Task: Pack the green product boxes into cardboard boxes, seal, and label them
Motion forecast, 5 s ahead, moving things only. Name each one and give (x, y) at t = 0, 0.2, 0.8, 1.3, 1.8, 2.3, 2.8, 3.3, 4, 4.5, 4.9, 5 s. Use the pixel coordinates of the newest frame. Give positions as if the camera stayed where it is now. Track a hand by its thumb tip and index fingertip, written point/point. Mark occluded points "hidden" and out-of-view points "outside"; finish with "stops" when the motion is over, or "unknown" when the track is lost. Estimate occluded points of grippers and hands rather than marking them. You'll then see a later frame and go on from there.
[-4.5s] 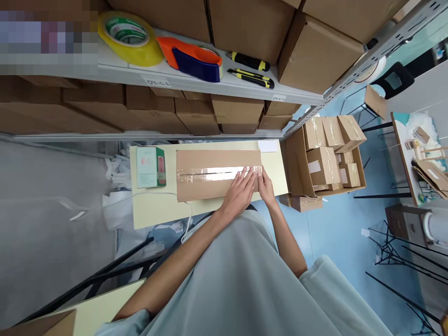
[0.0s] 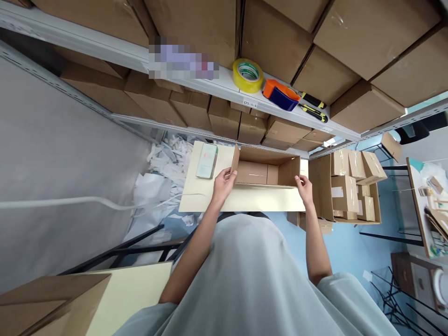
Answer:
brown cardboard shipping box: (267, 168) (263, 169) (169, 268) outside outside outside stops
left hand: (235, 170)/(233, 169) (228, 175)/(225, 172) outside outside outside outside outside unknown
right hand: (297, 176)/(296, 178) (298, 176)/(298, 179) (221, 217)/(224, 208) outside/(103, 332) outside outside outside outside outside outside outside outside

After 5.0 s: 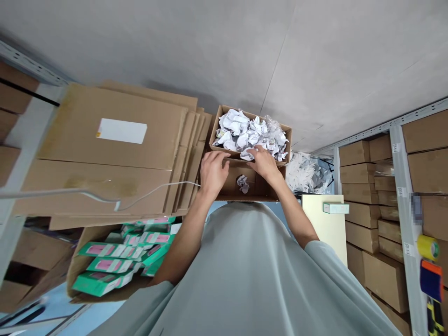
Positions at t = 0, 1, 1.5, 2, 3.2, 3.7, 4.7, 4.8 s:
brown cardboard shipping box: (245, 181) (246, 180) (254, 188) (323, 240) (351, 263) (348, 264) stops
green product box: (336, 208) (336, 208) (336, 208) (336, 208) (336, 208) (337, 207) (378, 282) (361, 275)
crumpled white paper ball: (247, 154) (259, 179) (259, 179) (259, 179) (259, 179) hidden hidden hidden
left hand: (227, 161)/(232, 156) (217, 181)/(211, 169) (220, 185)/(216, 173) (317, 218)/(315, 207) (351, 225)/(350, 213) (333, 214)/(333, 203) (375, 267)/(385, 274) (359, 260)/(367, 267)
right hand: (251, 163)/(246, 152) (281, 186)/(285, 181) (296, 200)/(294, 201) (358, 287)/(347, 286) (393, 276)/(388, 274) (383, 229)/(383, 225) (386, 308)/(395, 302) (365, 300)/(372, 294)

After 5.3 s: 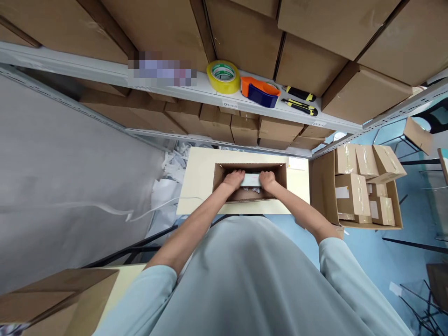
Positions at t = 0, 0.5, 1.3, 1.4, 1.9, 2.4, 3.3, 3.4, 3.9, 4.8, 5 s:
brown cardboard shipping box: (250, 182) (251, 181) (221, 202) (213, 210) outside outside outside stops
green product box: (251, 180) outside stops
left hand: (238, 183)/(245, 176) (234, 181)/(236, 175) (173, 226)/(175, 230) (161, 238)/(164, 242) outside outside outside outside unknown
right hand: (258, 184)/(261, 179) (273, 181)/(276, 180) (267, 188)/(270, 194) (260, 191)/(264, 197) (150, 279)/(167, 274) outside outside outside unknown

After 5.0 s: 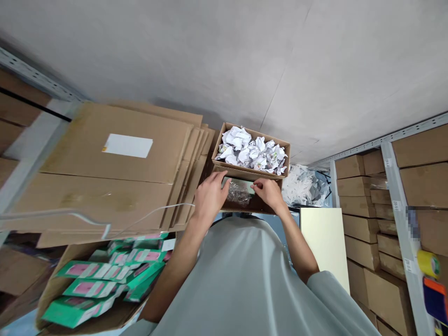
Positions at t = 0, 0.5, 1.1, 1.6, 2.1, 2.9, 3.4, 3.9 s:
brown cardboard shipping box: (245, 191) (245, 191) (245, 191) (245, 191) (251, 198) (354, 289) (371, 295) (370, 283)
clear crumpled plastic wrap: (239, 194) (283, 225) stops
crumpled white paper wad: hidden (280, 167) (263, 189) (286, 230) stops
left hand: (228, 179)/(227, 172) (252, 172)/(253, 167) (261, 193)/(262, 185) (216, 189)/(211, 177) (215, 194)/(213, 199) (339, 254)/(333, 253) (357, 260)/(352, 257) (356, 250)/(352, 248)
right hand: (253, 186)/(252, 185) (281, 170)/(281, 168) (266, 196)/(265, 193) (275, 199)/(277, 198) (287, 210)/(286, 212) (368, 335)/(354, 333) outside/(365, 332) (375, 323)/(363, 319)

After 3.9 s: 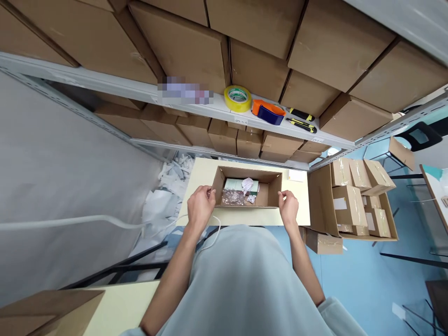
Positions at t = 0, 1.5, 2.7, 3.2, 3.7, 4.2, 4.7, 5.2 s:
brown cardboard shipping box: (247, 189) (243, 188) (245, 188) (234, 188) (201, 197) stops
orange and blue tape dispenser: (268, 112) (268, 112) (268, 112) (268, 112) (261, 109) (255, 134) (254, 166) (246, 191)
left hand: (213, 191)/(215, 191) (233, 198)/(220, 184) (227, 188)/(227, 183) (225, 180)/(229, 176) (228, 126)/(231, 122) (239, 154)/(240, 152) (242, 182)/(244, 181) (219, 187)/(223, 177)
right hand: (281, 191)/(280, 196) (272, 182)/(270, 179) (274, 191)/(272, 188) (268, 175)/(269, 171) (264, 118)/(270, 109) (255, 144)/(257, 141) (245, 180)/(245, 175) (253, 203)/(252, 200)

